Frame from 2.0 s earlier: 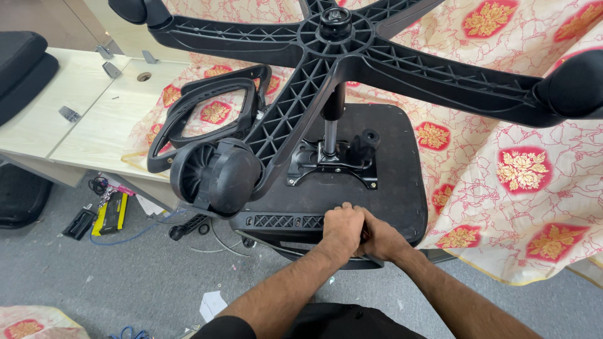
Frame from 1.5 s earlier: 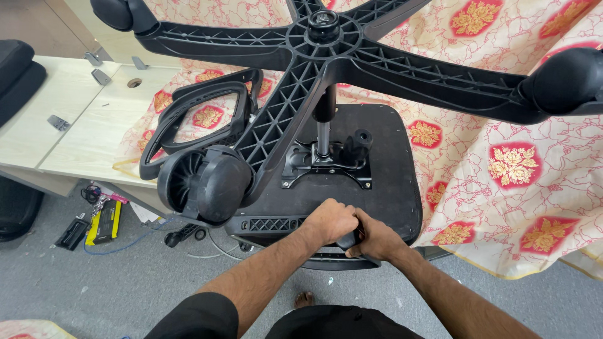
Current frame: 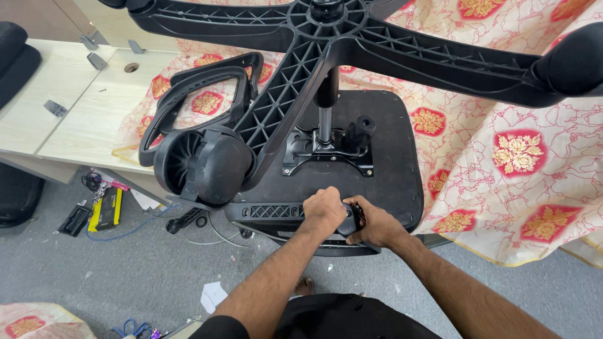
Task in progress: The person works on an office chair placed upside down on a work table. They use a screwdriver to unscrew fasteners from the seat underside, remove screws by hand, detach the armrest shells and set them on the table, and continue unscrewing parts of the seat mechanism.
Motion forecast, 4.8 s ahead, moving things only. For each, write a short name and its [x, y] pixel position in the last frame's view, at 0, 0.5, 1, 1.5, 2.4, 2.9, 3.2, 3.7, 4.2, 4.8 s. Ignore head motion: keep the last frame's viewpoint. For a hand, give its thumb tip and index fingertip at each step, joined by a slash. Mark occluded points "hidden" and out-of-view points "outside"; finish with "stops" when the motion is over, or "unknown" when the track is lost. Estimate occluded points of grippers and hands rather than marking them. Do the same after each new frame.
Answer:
left hand: [342, 205]/[335, 204] [343, 216]/[343, 214] [340, 212]/[343, 211] [341, 229]/[343, 210] [346, 231]/[342, 219] [338, 213]/[346, 213] [335, 212]/[338, 215] [340, 214]/[339, 216] [340, 222]/[343, 209] [353, 216]/[345, 217]

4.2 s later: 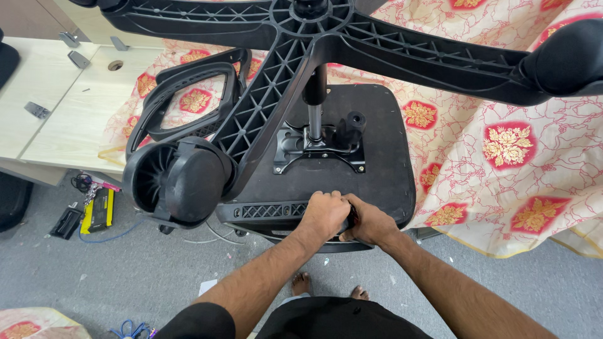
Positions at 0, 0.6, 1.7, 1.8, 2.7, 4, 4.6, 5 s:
left hand: [335, 221]/[338, 208] [347, 215]/[340, 215] [335, 213]/[335, 209] [336, 215]/[335, 211] [334, 212]/[334, 206] [348, 209]/[341, 209] [332, 214]/[336, 212] [333, 215]/[335, 210]

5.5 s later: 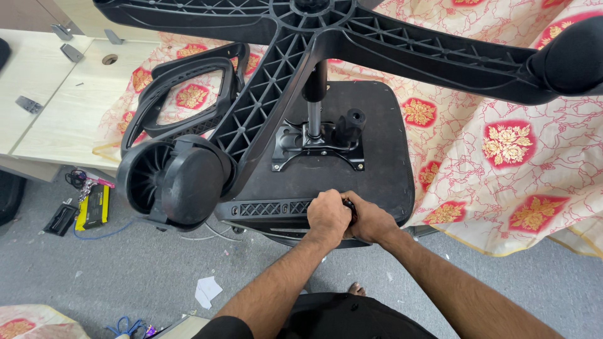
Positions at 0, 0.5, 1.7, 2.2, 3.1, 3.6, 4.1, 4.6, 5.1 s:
screwdriver with dark red and black handle: hidden hidden hidden hidden hidden hidden [358, 194] [378, 161] [362, 168]
left hand: [345, 209]/[338, 209] [333, 210]/[337, 203] [342, 204]/[333, 208] [336, 210]/[338, 206] [343, 204]/[336, 208] [321, 223]/[327, 195] [316, 220]/[324, 197] [319, 223]/[325, 197] [332, 215]/[338, 203]
right hand: [341, 238]/[342, 200] [339, 242]/[343, 202] [342, 242]/[341, 198] [344, 241]/[342, 197] [343, 241]/[343, 200] [342, 243]/[341, 199] [347, 205]/[352, 185] [372, 154]/[375, 137] [363, 160]/[364, 144]

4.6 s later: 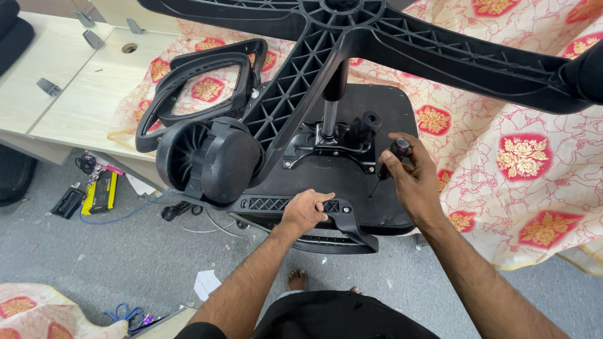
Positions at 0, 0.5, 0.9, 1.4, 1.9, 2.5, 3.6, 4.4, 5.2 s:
screwdriver with dark red and black handle: [391, 162] [374, 169] [368, 172] [352, 177] [356, 176] [349, 170] [353, 170] [349, 167] [347, 166]
left hand: [325, 222]/[333, 196] [339, 214]/[346, 203] [339, 215]/[344, 208] stops
right hand: [385, 155]/[389, 138] [376, 161]/[377, 145] [367, 166]/[367, 149] [352, 176]/[348, 150] [358, 172]/[353, 150] [343, 174]/[343, 144] [345, 170]/[348, 146] [350, 165]/[345, 142] [346, 165]/[342, 140]

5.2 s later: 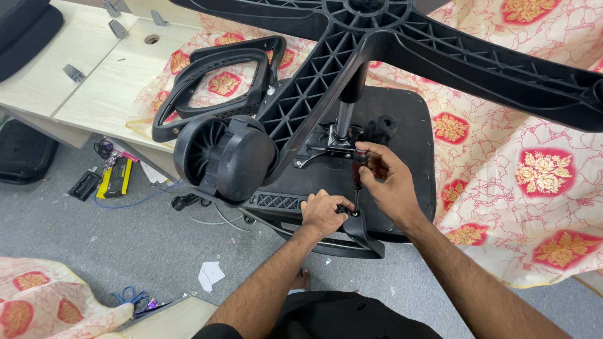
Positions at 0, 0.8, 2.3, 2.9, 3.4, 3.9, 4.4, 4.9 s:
screwdriver with dark red and black handle: [359, 171] [368, 174] [370, 174] [374, 176] [373, 177] [375, 176] [373, 179] [376, 175]
right hand: [358, 170]/[357, 144] [366, 173]/[373, 151] [371, 170]/[375, 149] [375, 172]/[374, 148] [370, 177]/[375, 153] [373, 175]/[381, 150] [369, 178]/[377, 152] [375, 173]/[385, 146]

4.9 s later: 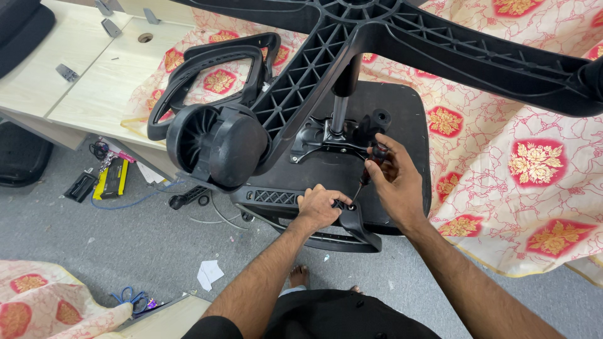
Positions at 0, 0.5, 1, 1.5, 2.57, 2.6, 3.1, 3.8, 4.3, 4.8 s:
right hand: [370, 166]/[379, 139] [362, 170]/[369, 141] [360, 174]/[367, 146] [362, 176]/[368, 148] [361, 177]/[368, 152] [362, 177]/[368, 152] [359, 180]/[363, 156] [360, 181]/[364, 156] stops

